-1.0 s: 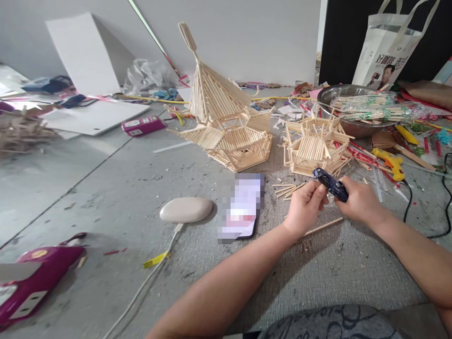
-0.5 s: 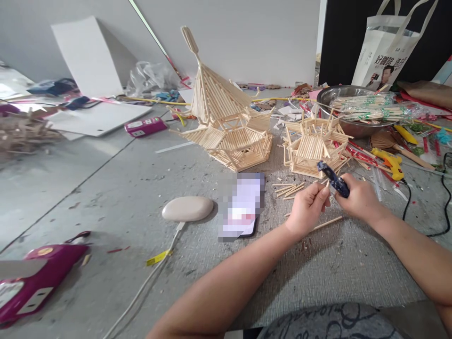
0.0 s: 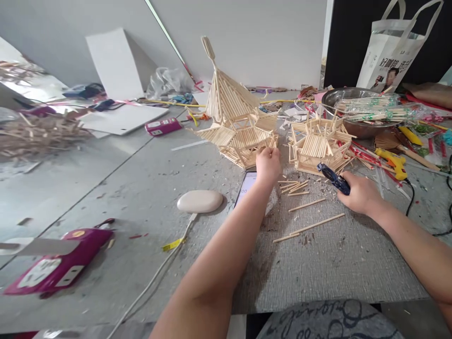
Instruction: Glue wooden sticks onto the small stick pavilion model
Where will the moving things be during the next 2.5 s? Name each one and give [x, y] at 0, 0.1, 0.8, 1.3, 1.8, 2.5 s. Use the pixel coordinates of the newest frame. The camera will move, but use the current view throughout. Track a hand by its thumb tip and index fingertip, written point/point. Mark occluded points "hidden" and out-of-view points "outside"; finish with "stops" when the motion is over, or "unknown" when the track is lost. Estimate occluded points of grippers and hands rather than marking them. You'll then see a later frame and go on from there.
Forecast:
dark blue hand cutters: [335, 179] [334, 181] [331, 184] [329, 185] stops
tall stick pavilion with pointed roof: [237, 120] [237, 119] [230, 108] [225, 102] [225, 102] [234, 106]
left hand: [277, 151]/[280, 157] [276, 149]/[278, 154] [262, 127]/[266, 135] [251, 115]/[256, 125] [252, 116]/[258, 126] [260, 130]/[265, 137]

